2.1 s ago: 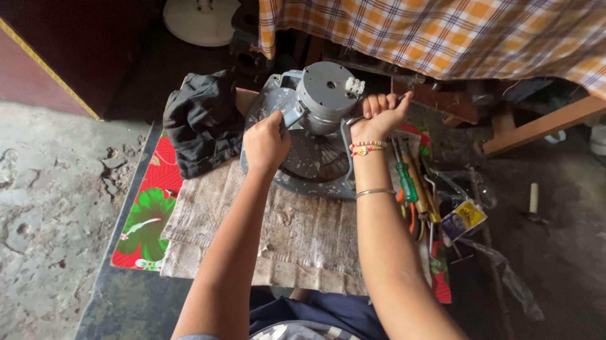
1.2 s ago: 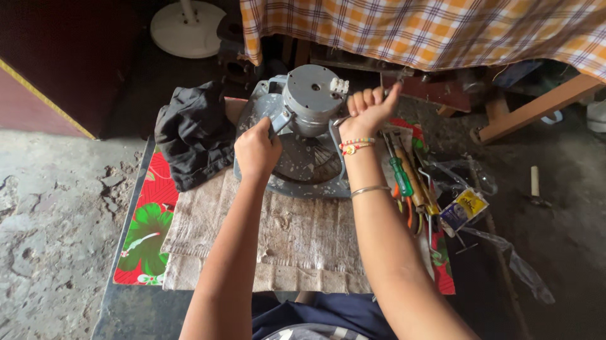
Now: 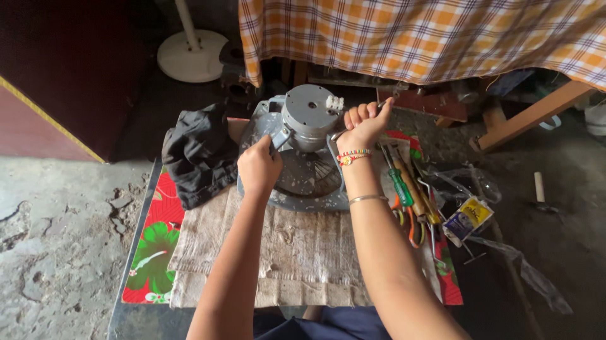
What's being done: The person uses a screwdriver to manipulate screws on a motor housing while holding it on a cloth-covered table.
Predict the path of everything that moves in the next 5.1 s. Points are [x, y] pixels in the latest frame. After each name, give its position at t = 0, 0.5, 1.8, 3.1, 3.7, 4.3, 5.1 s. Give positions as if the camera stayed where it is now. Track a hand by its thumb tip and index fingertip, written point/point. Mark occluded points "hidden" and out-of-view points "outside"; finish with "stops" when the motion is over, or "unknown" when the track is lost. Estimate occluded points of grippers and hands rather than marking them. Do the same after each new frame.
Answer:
right hand: [395, 101]/[372, 119] [404, 103]/[383, 119] [374, 83]/[356, 114] [387, 98]/[361, 122] [419, 100]/[385, 121] [398, 94]/[369, 117] [381, 84]/[363, 114]

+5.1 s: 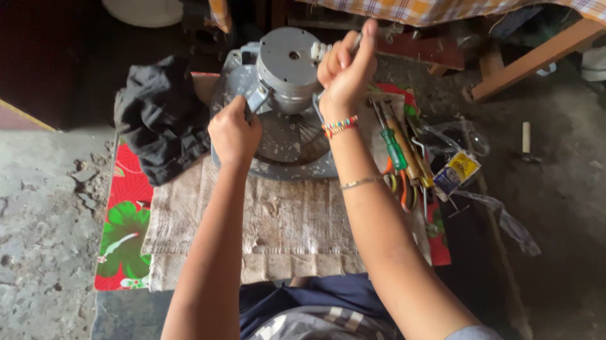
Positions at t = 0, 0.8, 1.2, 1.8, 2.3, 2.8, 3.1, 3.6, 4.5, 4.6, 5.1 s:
slim metal screwdriver: [347, 62] [346, 61] [350, 57] [346, 60] [335, 61] stops
right hand: [378, 25]/[354, 65] [379, 27]/[353, 64] [381, 21]/[356, 64] [381, 29]/[353, 60] [370, 16]/[341, 44] [358, 23]/outside [361, 24]/outside [365, 23]/[332, 39] [366, 23]/[341, 49] [367, 22]/[342, 49] [371, 28]/[348, 48]

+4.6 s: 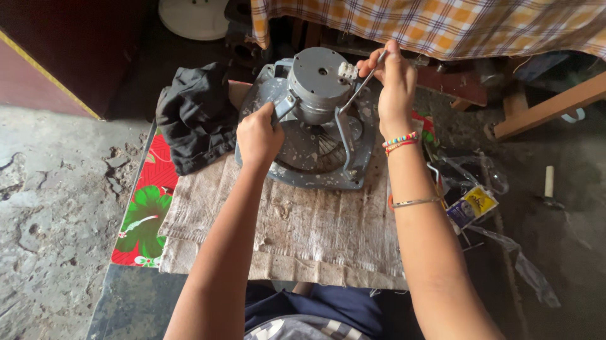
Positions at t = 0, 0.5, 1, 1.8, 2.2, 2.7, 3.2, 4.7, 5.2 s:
right hand: [398, 44]/[372, 67] [401, 49]/[377, 66] [400, 45]/[373, 66] [398, 54]/[383, 69] [396, 44]/[374, 68] [396, 44]/[376, 66] [397, 44]/[374, 70] [411, 41]/[377, 73] [406, 41]/[372, 74]

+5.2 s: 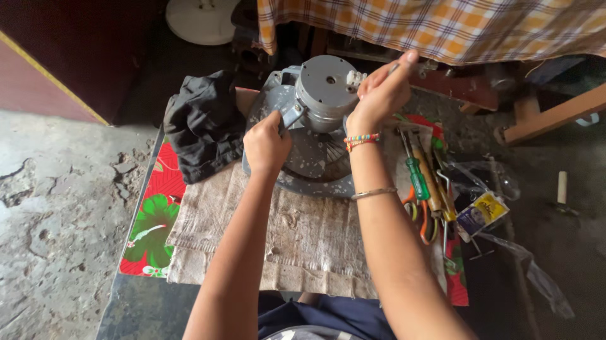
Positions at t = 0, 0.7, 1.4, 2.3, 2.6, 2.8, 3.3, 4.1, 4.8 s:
slim metal screwdriver: [381, 88] [379, 87] [368, 83] [369, 87] [379, 88] [382, 94] [375, 92] [367, 91] [373, 97]
right hand: [416, 54]/[381, 86] [412, 52]/[378, 82] [398, 53]/[373, 88] [407, 58]/[377, 86] [416, 65]/[381, 91] [427, 75]/[387, 96] [405, 69]/[377, 94] [383, 73]/[363, 99] [375, 75]/[367, 98]

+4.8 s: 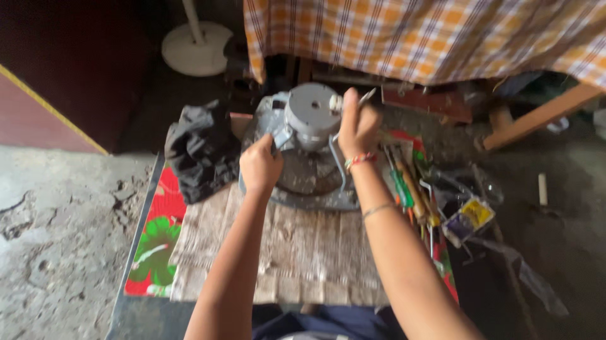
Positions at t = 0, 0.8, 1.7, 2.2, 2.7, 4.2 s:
slim metal screwdriver: [355, 113] [356, 124] [371, 107] [359, 111] [362, 108] [354, 111]
right hand: [355, 93]/[350, 114] [354, 100]/[347, 124] [365, 84]/[356, 116] [355, 93]/[350, 121] [356, 89]/[351, 115] [356, 99]/[348, 123]

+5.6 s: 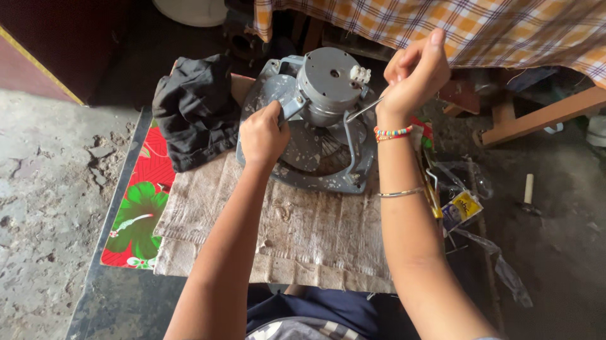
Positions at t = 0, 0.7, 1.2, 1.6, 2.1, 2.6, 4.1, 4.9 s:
slim metal screwdriver: [390, 93] [387, 75] [380, 72] [379, 73] [374, 84] [392, 81] [382, 76] [382, 84]
right hand: [446, 38]/[413, 67] [441, 28]/[405, 54] [415, 17]/[391, 53] [403, 25]/[382, 61] [391, 39]/[374, 74] [456, 19]/[418, 60] [396, 13]/[378, 49] [411, 23]/[385, 53]

